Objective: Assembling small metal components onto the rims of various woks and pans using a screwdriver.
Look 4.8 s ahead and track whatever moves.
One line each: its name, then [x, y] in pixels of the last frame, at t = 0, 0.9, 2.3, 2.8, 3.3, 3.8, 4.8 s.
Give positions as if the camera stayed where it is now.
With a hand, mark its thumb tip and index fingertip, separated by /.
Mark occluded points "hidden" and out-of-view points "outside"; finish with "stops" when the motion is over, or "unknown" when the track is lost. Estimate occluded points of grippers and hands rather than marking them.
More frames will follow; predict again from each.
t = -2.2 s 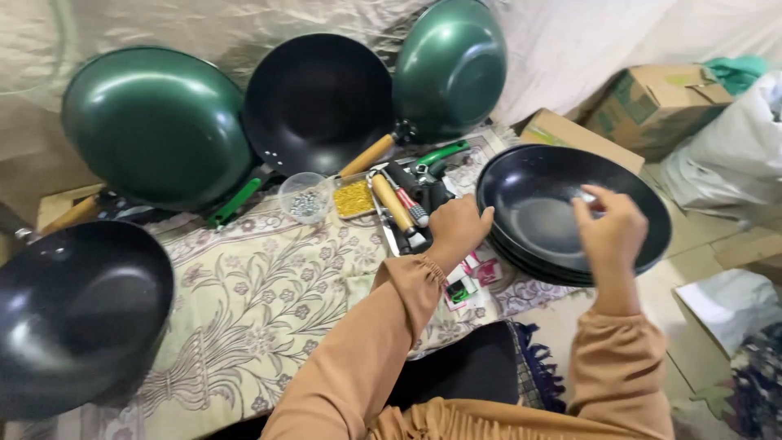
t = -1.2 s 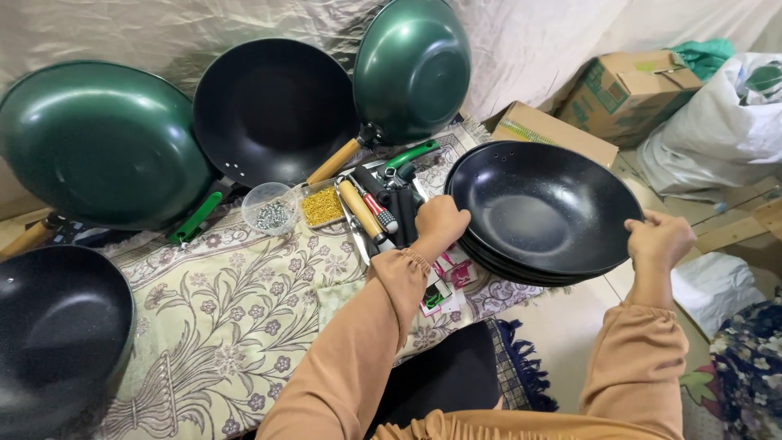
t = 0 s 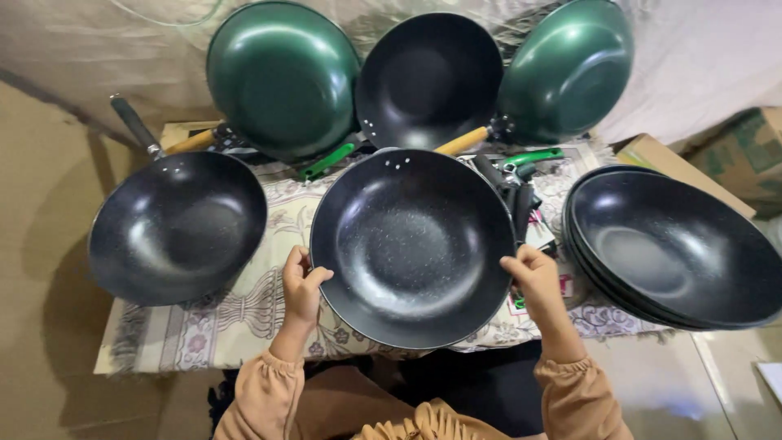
handleless wok, black inside and green outside: [412, 248] [383, 265] [354, 264] stops
left hand: [326, 271]/[311, 265] [313, 253]/[302, 250] [399, 203]/[395, 184] [446, 205]/[448, 201] [472, 212]/[475, 208] [466, 222]/[466, 202] [472, 208]/[480, 211]
right hand: [502, 260]/[514, 271] [469, 265]/[476, 243] [438, 275]/[441, 272] [468, 232]/[471, 230] [469, 215]/[477, 212] [480, 200]/[483, 204] [499, 203]/[497, 204]

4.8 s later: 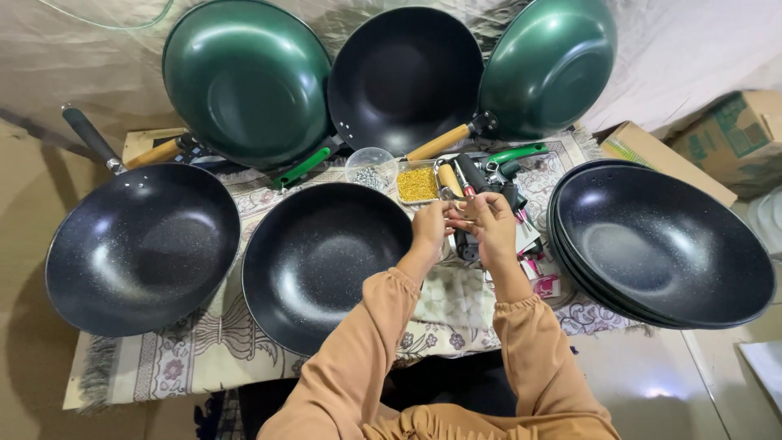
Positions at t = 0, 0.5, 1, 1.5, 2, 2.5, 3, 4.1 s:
handleless wok, black inside and green outside: [328, 266] [328, 266] [328, 266] [338, 264] [334, 262] [365, 254] [354, 262] [340, 266]
metal handle bracket: [455, 211] [429, 220] [427, 223] [429, 233] [432, 231] [434, 205] [395, 205] [374, 232]
left hand: [453, 202]/[460, 204] [429, 220]/[428, 211] [424, 229]/[411, 208] [434, 339]/[413, 295] [391, 306]/[400, 289] [370, 246]/[365, 230] [356, 238]/[362, 221] [344, 247]/[346, 231]
right hand: [479, 196]/[478, 197] [430, 236]/[441, 218] [424, 228]/[428, 222] [426, 229]/[429, 228] [431, 227]/[432, 225] [418, 203]/[423, 196] [390, 201]/[398, 213] [364, 229]/[375, 222]

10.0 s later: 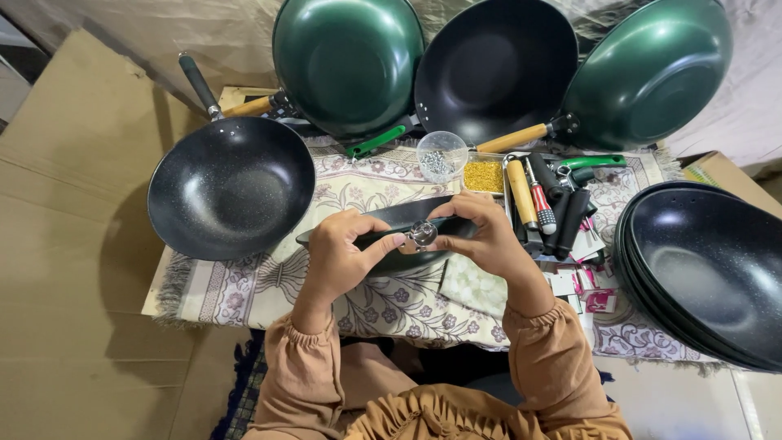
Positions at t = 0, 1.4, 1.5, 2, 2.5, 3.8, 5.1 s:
handleless wok, black inside and green outside: [393, 236] [387, 230] [384, 227] [395, 209] [393, 206] [396, 194] [399, 208]
metal handle bracket: [419, 236] [409, 244] [402, 239] [375, 215] [376, 212] [380, 207] [394, 214]
clear plastic cup of screws: [442, 156] [442, 156] [442, 156] [442, 156] [436, 145] [439, 145] [478, 212]
left hand: [401, 233]/[390, 236] [400, 248]/[385, 248] [395, 244]/[381, 247] [368, 225]/[357, 228] [369, 222]/[356, 224] [372, 218]/[362, 220] [384, 224]/[370, 230]
right hand: [425, 245]/[428, 218] [416, 251]/[421, 222] [428, 241]/[431, 206] [460, 185]/[458, 175] [442, 168]/[442, 162] [441, 175]/[441, 178] [474, 224]/[474, 219]

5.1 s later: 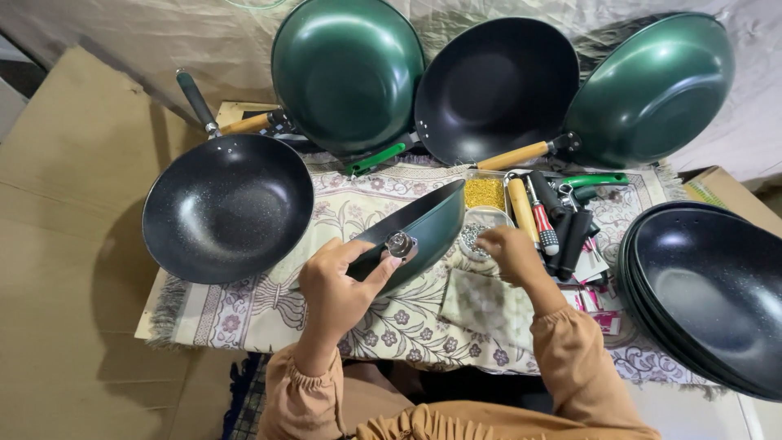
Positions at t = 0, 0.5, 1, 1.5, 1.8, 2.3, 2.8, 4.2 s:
handleless wok, black inside and green outside: [406, 240] [403, 243] [402, 247] [397, 250] [387, 262] [386, 265] [387, 265] [384, 255]
metal handle bracket: [401, 246] [398, 252] [401, 254] [406, 262] [408, 266] [412, 266] [415, 269] [404, 260]
left hand: [390, 256]/[376, 262] [388, 261]/[374, 266] [391, 261]/[376, 267] [398, 267]/[382, 273] [401, 273]/[383, 278] [402, 274]/[385, 282] [404, 275]/[385, 285] [399, 269]/[379, 275]
right hand: [478, 243]/[478, 239] [475, 246]/[475, 237] [481, 228]/[480, 221] [443, 175]/[445, 162] [391, 240]/[386, 233] [396, 265]/[387, 262] [400, 269]/[384, 267] [411, 258]/[363, 235]

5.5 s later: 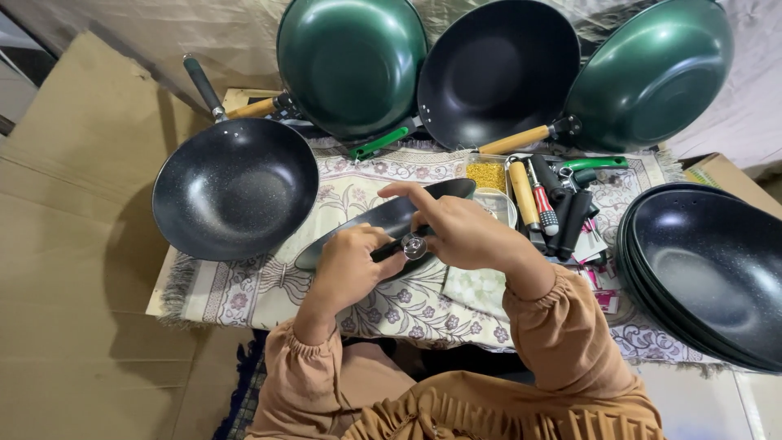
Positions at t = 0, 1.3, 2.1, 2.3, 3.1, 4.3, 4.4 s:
handleless wok, black inside and green outside: [389, 227] [393, 212] stops
metal handle bracket: [414, 247] [396, 236] stops
left hand: [411, 251]/[396, 252] [388, 246]/[374, 265] [384, 248]/[377, 261] [386, 249]/[380, 261] [390, 251]/[382, 263] [394, 244]/[385, 260] [393, 242]/[384, 260]
right hand: [429, 243]/[385, 194] [483, 214]/[478, 209] [479, 219]/[473, 218] [481, 214]/[475, 213] [480, 220]/[480, 219] [410, 247]/[410, 244] [410, 244]/[411, 242]

